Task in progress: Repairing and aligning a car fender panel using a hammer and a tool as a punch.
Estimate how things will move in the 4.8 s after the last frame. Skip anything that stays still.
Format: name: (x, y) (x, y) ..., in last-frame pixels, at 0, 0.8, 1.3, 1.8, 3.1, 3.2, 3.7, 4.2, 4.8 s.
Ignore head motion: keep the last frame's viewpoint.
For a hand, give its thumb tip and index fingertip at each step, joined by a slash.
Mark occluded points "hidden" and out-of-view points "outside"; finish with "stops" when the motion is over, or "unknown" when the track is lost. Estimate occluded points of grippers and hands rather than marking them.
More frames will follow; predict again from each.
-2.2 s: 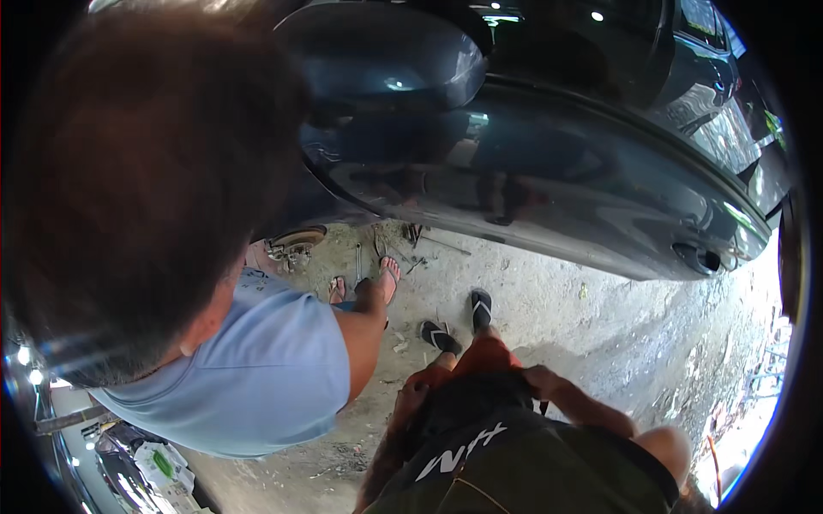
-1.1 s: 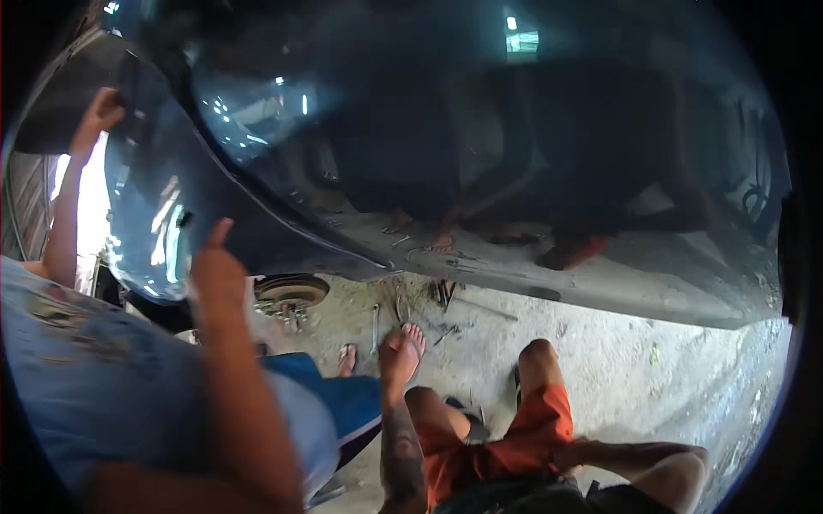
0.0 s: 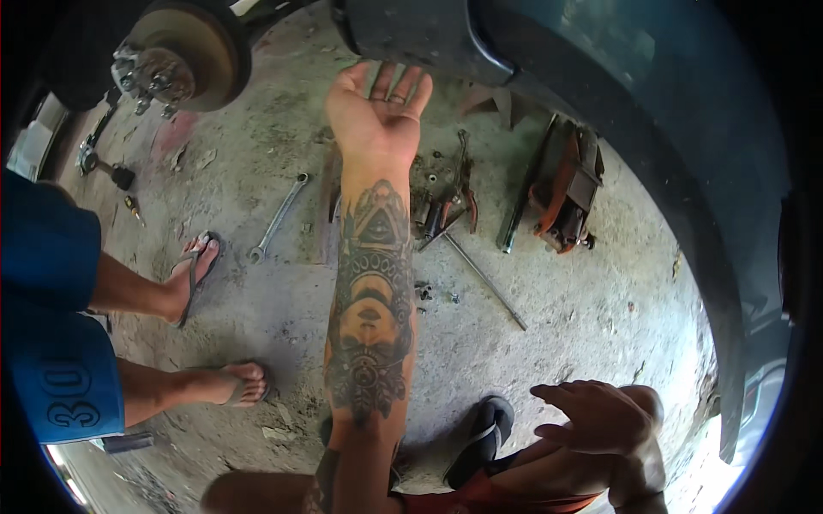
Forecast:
left hand: (358, 67)/(373, 61) (357, 31)/(366, 32) (356, 25)/(361, 27) (361, 39)/(362, 34) (358, 58)/(361, 55) (354, 58)/(357, 52) (352, 41)/(353, 32) (346, 56)/(354, 35) (338, 106)/(340, 100)
right hand: (545, 431)/(542, 392) (486, 308)/(487, 278) (496, 275)/(497, 264) outside (499, 42)/outside (471, 32)/outside (490, 252)/(494, 255) (385, 252)/(401, 250) (395, 291)/(398, 291)

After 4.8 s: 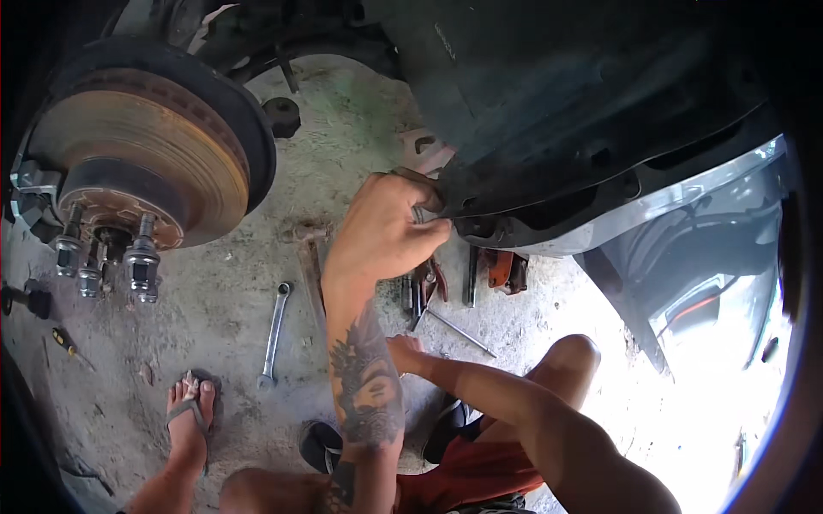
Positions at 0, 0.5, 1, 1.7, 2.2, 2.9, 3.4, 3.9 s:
small chrome T-handle wrench: hidden hidden (458, 360) (479, 271) (490, 263) (507, 250) (464, 295) (415, 280)
black plastic fender liner: (566, 103) (591, 82) (611, 65) (547, 49) (510, 23) (532, 37) (533, 30) (558, 59)
left hand: (384, 245)/(373, 230) (448, 230)/(444, 188) (465, 209)/(453, 171) (445, 181)/(418, 142) (450, 177)/(420, 130) (447, 174)/(417, 128) (442, 165)/(408, 132) (436, 166)/(402, 131)
right hand: (389, 360)/(388, 357) (395, 368)/(400, 362) (476, 383)/(471, 356) (516, 266)/(496, 241) (532, 227)/(493, 200) (545, 238)/(521, 214) (493, 278)/(493, 250) (461, 275)/(460, 252)

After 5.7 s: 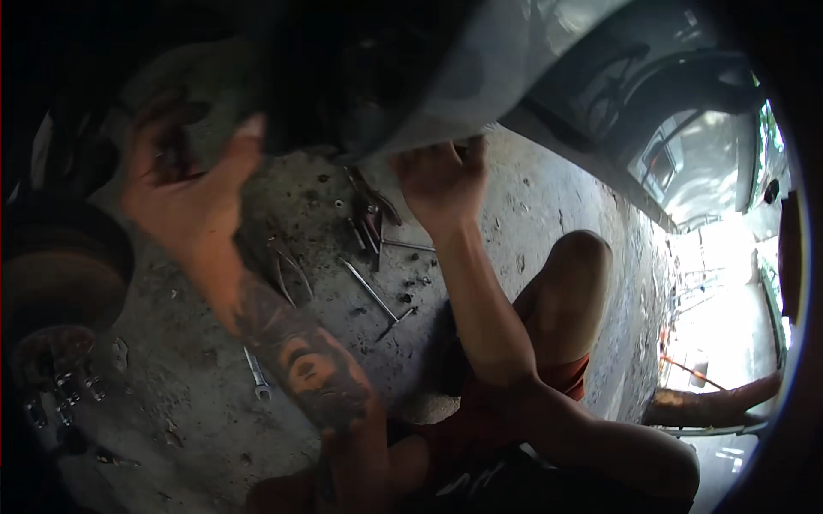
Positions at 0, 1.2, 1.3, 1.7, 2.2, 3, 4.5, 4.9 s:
left hand: (254, 118)/(205, 104) (246, 144)/(219, 156) (256, 127)/(217, 143) (201, 133)/(174, 147) (196, 120)/(178, 134) (275, 290)/(261, 272) (386, 136)/(370, 130) (381, 126)/(375, 131)
right hand: (474, 137)/(433, 116) (402, 124)/(393, 115) (400, 122)/(393, 111) (417, 140)/(406, 112) (406, 99)/(402, 81) (431, 90)/(421, 74) (412, 106)/(368, 100) (420, 116)/(397, 124)

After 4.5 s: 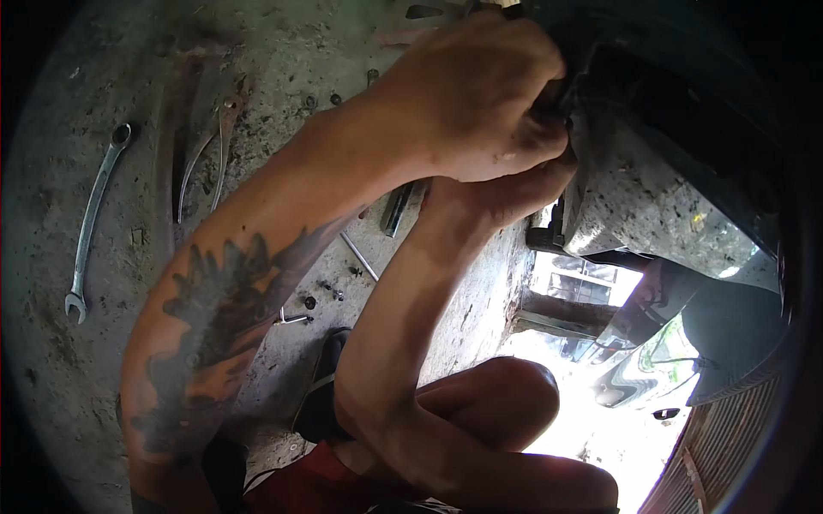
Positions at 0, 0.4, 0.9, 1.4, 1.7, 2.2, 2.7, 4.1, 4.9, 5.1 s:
wooden-handled hammer: (172, 148) (172, 148) (172, 148) (172, 148) (172, 148) (172, 148) (172, 148) (172, 148) (258, 157) (336, 242)
left hand: (558, 138)/(537, 108) (582, 128)/(550, 118) (566, 115)/(599, 125) (322, 70)/(307, 58) (283, 63)/(267, 52) (587, 188)/(576, 103) (549, 90)/(546, 47) (518, 108)/outside (506, 117)/(471, 39) (518, 85)/(470, 16)
right hand: (565, 135)/(552, 82) (560, 152)/(549, 134) (566, 105)/(555, 83) (611, 131)/(599, 82) (595, 114)/(571, 49) (565, 166)/(536, 109) (247, 293)/(340, 225) (263, 82)/(258, 85) (288, 217)/(290, 204) (349, 274)/(350, 265)

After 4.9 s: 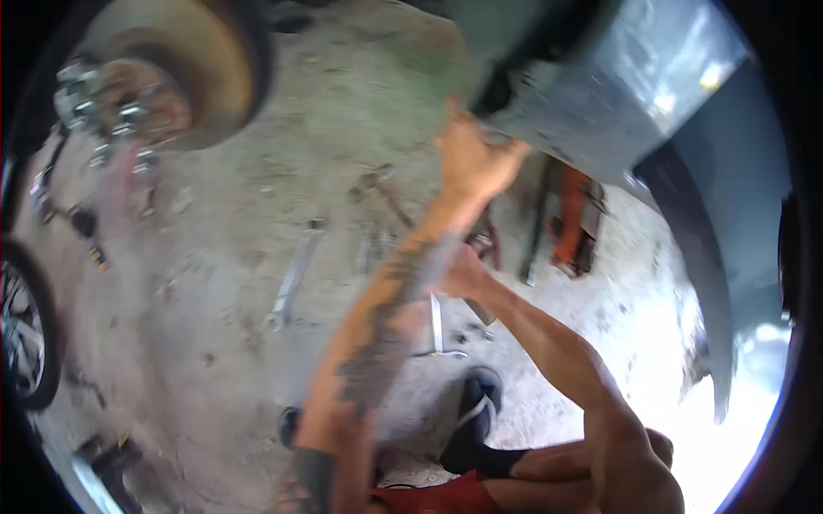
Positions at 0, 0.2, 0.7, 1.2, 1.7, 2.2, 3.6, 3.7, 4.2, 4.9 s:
wooden-handled hammer: (411, 229) (471, 278) (572, 247) (562, 222) (560, 237) (548, 242) (582, 218) (581, 218) (535, 237) (568, 331)
left hand: (539, 152)/(500, 113) (527, 128)/(487, 100) (532, 116)/(498, 86) (534, 115)/(513, 114) (528, 114)/(507, 113) (520, 117)/(503, 122) (513, 119)/(501, 117) (517, 121)/(503, 118) (528, 120)/(513, 104) (246, 392)/(258, 365)
right hand: (442, 271)/(442, 261) (490, 307)/(491, 303) (557, 253)/(558, 252) (546, 223)/(546, 219) (549, 241)/(552, 249) (545, 255)/(542, 240) (564, 219)/(571, 212) (560, 215)/(568, 203) (533, 253)/(543, 244) (540, 341)/(548, 329)

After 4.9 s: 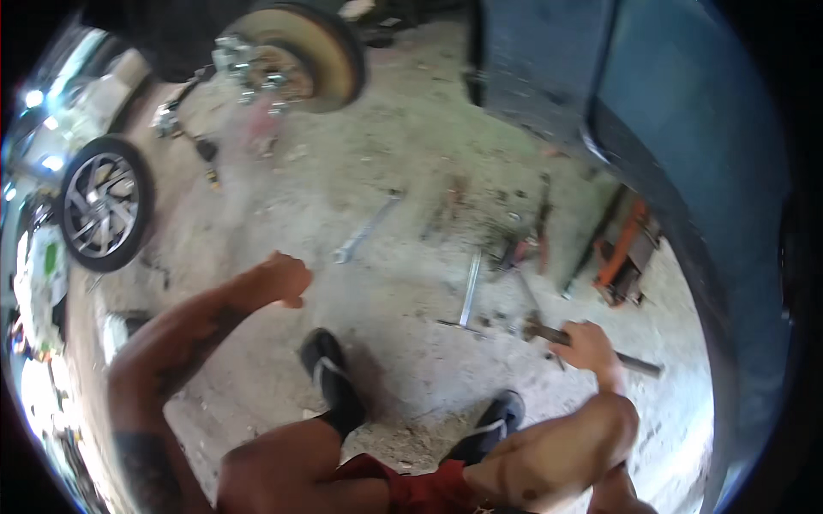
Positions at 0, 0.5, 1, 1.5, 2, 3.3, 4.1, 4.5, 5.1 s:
wooden-handled hammer: (585, 347) (605, 380) (600, 376) (579, 394) (568, 442) (552, 440) stops
long T-handle socket wrench: (529, 293) (529, 293) (529, 293) (529, 293) (553, 320) (500, 224) (530, 167) (533, 152) (534, 158)
left hand: (304, 287)/(323, 276) (334, 278)/(348, 268) (360, 270)/(350, 259) (419, 289)/(421, 270) (526, 303)/(508, 298) (485, 218)/(485, 209) (508, 177)/(510, 161) (518, 159)/(517, 153) (527, 170)/(524, 167)
right hand: (560, 353)/(574, 346) (576, 368)/(590, 364) (558, 382)/(573, 377) (563, 387)/(568, 401) (566, 422)/(564, 427) (453, 251)/(487, 236) (583, 192)/(582, 181) (590, 183)/(585, 173) (612, 195)/(604, 182)

